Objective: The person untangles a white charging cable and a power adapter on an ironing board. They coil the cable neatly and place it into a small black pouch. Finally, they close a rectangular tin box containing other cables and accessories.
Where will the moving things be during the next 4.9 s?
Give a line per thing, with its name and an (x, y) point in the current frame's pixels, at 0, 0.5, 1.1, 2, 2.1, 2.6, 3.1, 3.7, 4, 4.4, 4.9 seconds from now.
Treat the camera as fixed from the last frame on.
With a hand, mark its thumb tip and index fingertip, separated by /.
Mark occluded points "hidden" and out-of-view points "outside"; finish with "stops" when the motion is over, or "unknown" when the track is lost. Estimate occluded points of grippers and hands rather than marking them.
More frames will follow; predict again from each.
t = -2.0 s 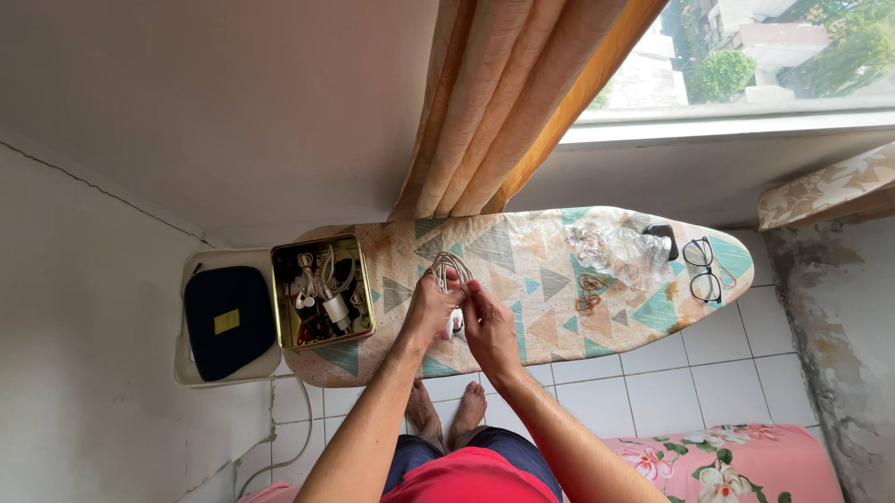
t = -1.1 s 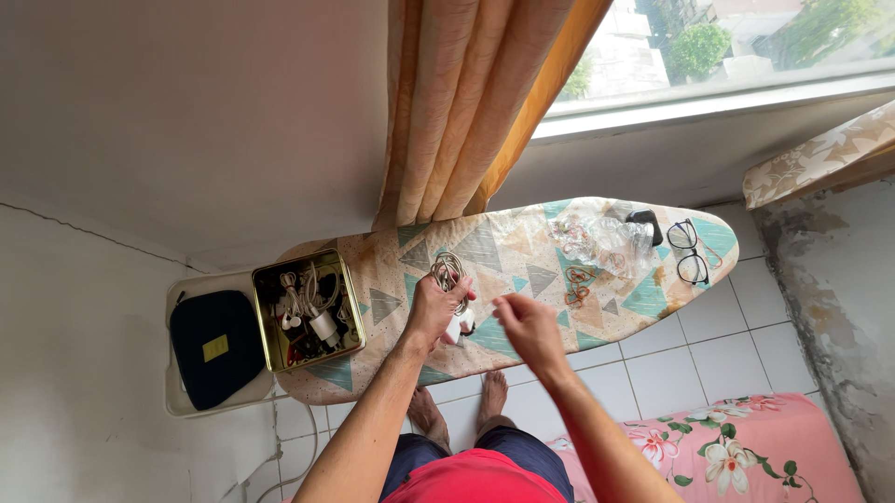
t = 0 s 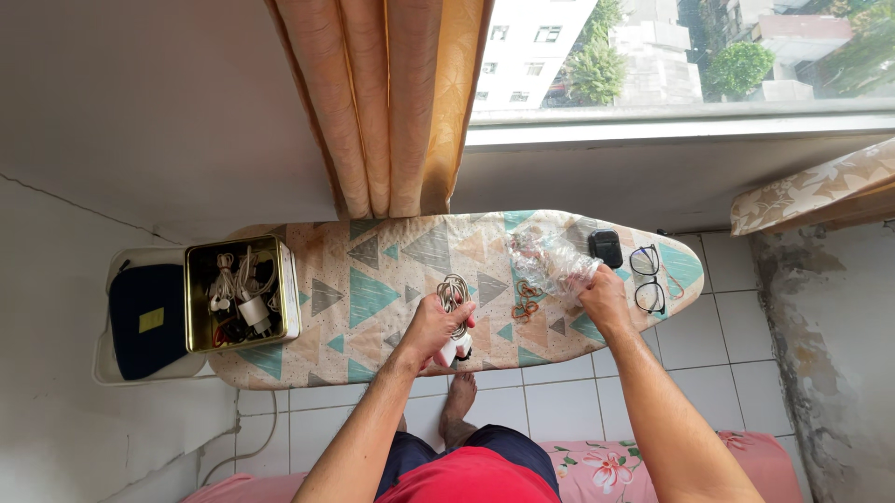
white power adapter with coiled cable: (454, 326) (442, 323) (395, 330) (354, 327) (357, 322) (369, 315) (358, 312) (350, 331) (348, 319) (368, 324) (336, 332)
rubber band: hidden (614, 292) (420, 304) (387, 323) (381, 320) (355, 323) (351, 322) (373, 331) (375, 323) (372, 324) hidden
left hand: (473, 304)/(467, 311) (460, 302)/(456, 314) (412, 309)/(413, 317) (373, 317)/(375, 326) (375, 317)/(374, 329) (378, 338)/(373, 318) (374, 321)/(353, 285) (365, 331)/(366, 312) (352, 318)/(363, 313) (376, 332)/(371, 317) (398, 345)/(392, 306)
right hand: (567, 279)/(571, 275) (612, 285)/(616, 289) (425, 298)/(422, 300) (395, 304)/(385, 290) (379, 306)/(374, 289) (339, 340)/(348, 305) (347, 330)/(360, 297) (410, 321)/(398, 327) (387, 319)/(383, 298) (380, 317)/(374, 318) (378, 330)/(387, 341)

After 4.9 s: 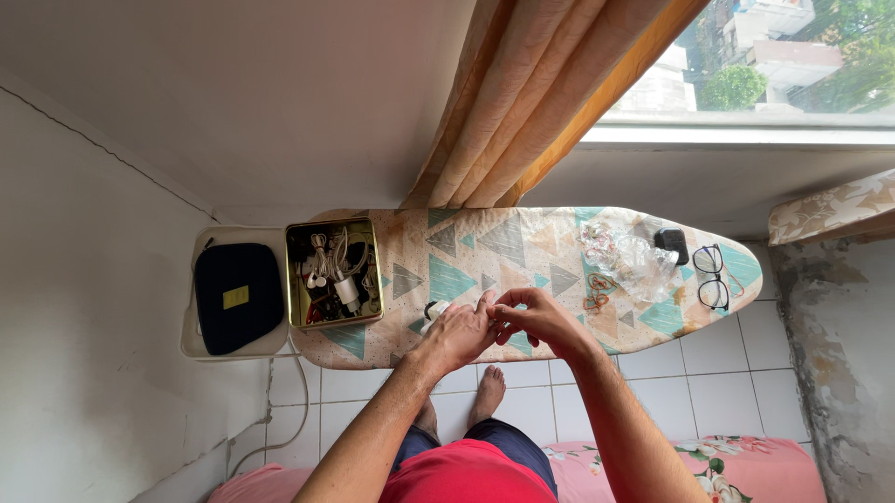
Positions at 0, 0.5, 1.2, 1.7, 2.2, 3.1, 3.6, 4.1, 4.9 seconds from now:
white power adapter with coiled cable: (441, 312) (484, 293) (443, 312) (438, 309) (475, 297) (551, 295) (492, 297) (440, 288) (438, 272)
rectangular tin box of cables: (334, 272) (334, 272) (334, 272) (334, 272) (336, 275) (459, 268) (473, 260) stops
left hand: (499, 326)/(488, 289) (484, 287)/(477, 271) (435, 259)/(446, 267) (423, 257)/(415, 255) (309, 293)/(279, 269) (425, 280)/(411, 249) (454, 243)/(444, 218) (405, 250)/(420, 256) (237, 317)/(206, 308)
right hand: (493, 309)/(495, 321) (490, 283)/(507, 268) (452, 306)/(454, 309) (445, 297)/(434, 295) (484, 287)/(473, 280) (568, 288)/(555, 272) (504, 302)/(500, 262) (444, 299)/(455, 251) (444, 269)/(445, 247)

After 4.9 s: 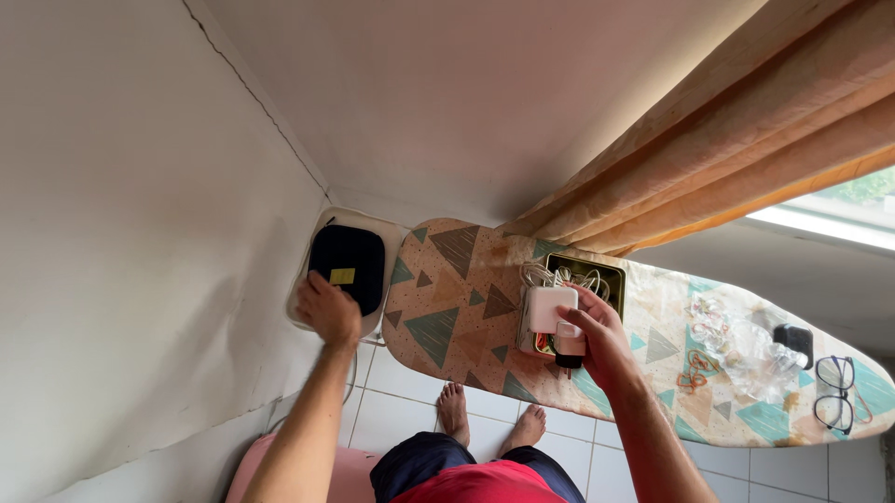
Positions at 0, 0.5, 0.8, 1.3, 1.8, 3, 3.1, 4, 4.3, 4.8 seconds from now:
white power adapter with coiled cable: (551, 309) (568, 316) (571, 320) (571, 331) (520, 335) (495, 309) (495, 308) hidden hidden hidden
black zip pouch with yellow label: (347, 270) (366, 269) (431, 257) (467, 294) (495, 287) (470, 300) stops
left hand: (339, 291)/(317, 275) (344, 281)/(336, 277) (427, 287)/(416, 282) (458, 308)/(456, 296) (480, 324)/(479, 293) (472, 353)/(465, 350) (473, 353)/(466, 351) (479, 349)/(473, 338) (482, 352)/(476, 348) (482, 349)/(473, 347)
right hand: (562, 309)/(561, 286) (580, 318)/(579, 296) (583, 321)/(580, 299) (580, 333)/(574, 309) (525, 331)/(517, 320) (502, 291)/(496, 293) (499, 288)/(493, 284) (478, 317)/(475, 299) (492, 308)/(476, 294) (490, 323)/(488, 301)

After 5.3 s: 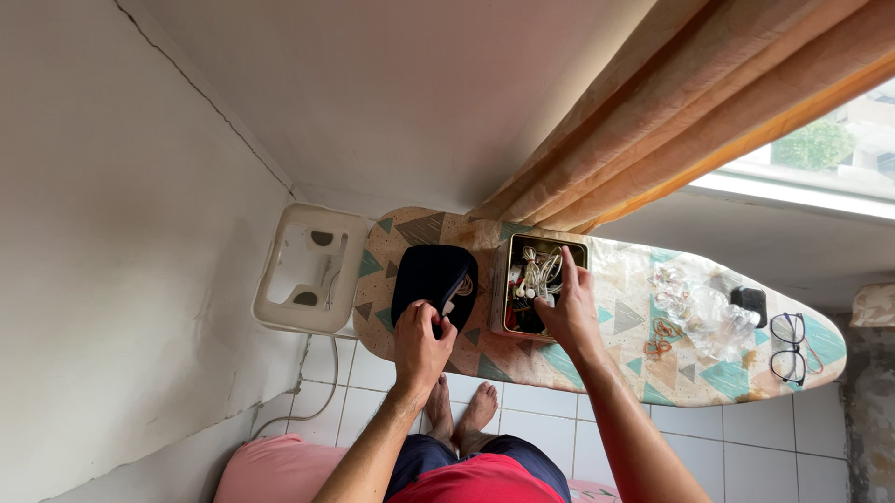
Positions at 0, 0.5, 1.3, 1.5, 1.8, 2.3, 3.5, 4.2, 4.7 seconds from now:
left hand: (445, 319)/(435, 322) (444, 320)/(445, 301) (451, 326)/(450, 299) (452, 331)/(454, 306) (455, 333)/(458, 308) (476, 351)/(465, 311) (405, 288)/(410, 276) (418, 335)/(422, 288) (436, 332)/(420, 279)
right hand: (543, 301)/(566, 249) (554, 300)/(569, 262) (561, 307)/(567, 265) (565, 306)/(561, 266) (558, 302)/(560, 270) (522, 304)/(513, 288) (430, 302)/(441, 262) (443, 293)/(459, 295) (437, 296)/(444, 284)

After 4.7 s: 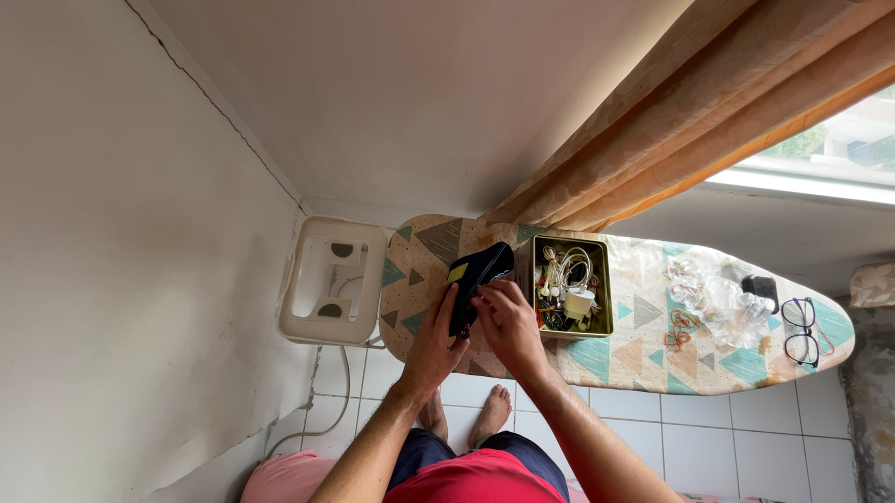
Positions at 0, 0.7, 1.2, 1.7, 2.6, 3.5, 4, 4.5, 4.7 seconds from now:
black zip pouch with yellow label: (475, 281) (480, 276) (466, 283) (430, 273) (447, 274) stops
rectangular tin box of cables: (569, 285) (569, 285) (569, 285) (569, 285) (565, 288) (615, 292) (540, 293) (539, 314) (539, 314)
printed tin lid with gold inside: hidden hidden hidden hidden hidden (511, 275) (481, 265) (536, 297) (549, 273)
left hand: (469, 336)/(451, 286) (462, 309)/(446, 271) (445, 307)/(450, 284) (390, 271)/(392, 260) (488, 328)/(495, 310) (480, 291)/(471, 277) (450, 288)/(440, 278) (477, 284)/(482, 296) (472, 253)/(490, 268)
right hand: (474, 301)/(478, 288) (461, 317)/(464, 298) (479, 292)/(484, 286) (515, 270)/(516, 263) (604, 301)/(599, 310) (654, 308)/(648, 324) (576, 304)/(575, 308) (564, 311)/(565, 294) (578, 293)/(575, 279)

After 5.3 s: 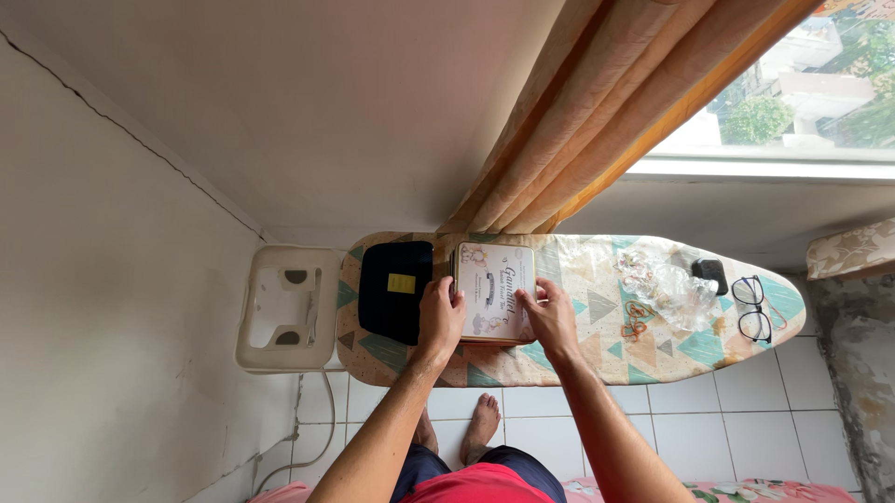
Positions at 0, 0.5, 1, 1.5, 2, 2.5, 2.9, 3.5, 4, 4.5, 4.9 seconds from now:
printed tin lid with gold inside: (495, 291) (490, 297) (493, 295) (491, 298) (489, 300) (491, 300) (486, 295) (490, 298) (474, 299) stops
left hand: (461, 290)/(451, 280) (461, 295)/(447, 285) (483, 277)/(468, 244) (481, 279)/(468, 246) (481, 277)/(466, 245) (485, 278)/(467, 246) (474, 272)/(448, 259) (497, 274)/(483, 240) (568, 314)/(572, 280) (664, 321)/(680, 302) (670, 313)/(678, 301)
right hand: (519, 292)/(530, 279) (520, 288)/(529, 280) (509, 279)/(522, 247) (506, 276)/(523, 244) (519, 261)/(522, 244) (524, 249)/(520, 249) (521, 249)/(521, 244) (541, 273)/(542, 262) (618, 340)/(621, 302) (628, 341)/(627, 322) (652, 348)/(649, 336)

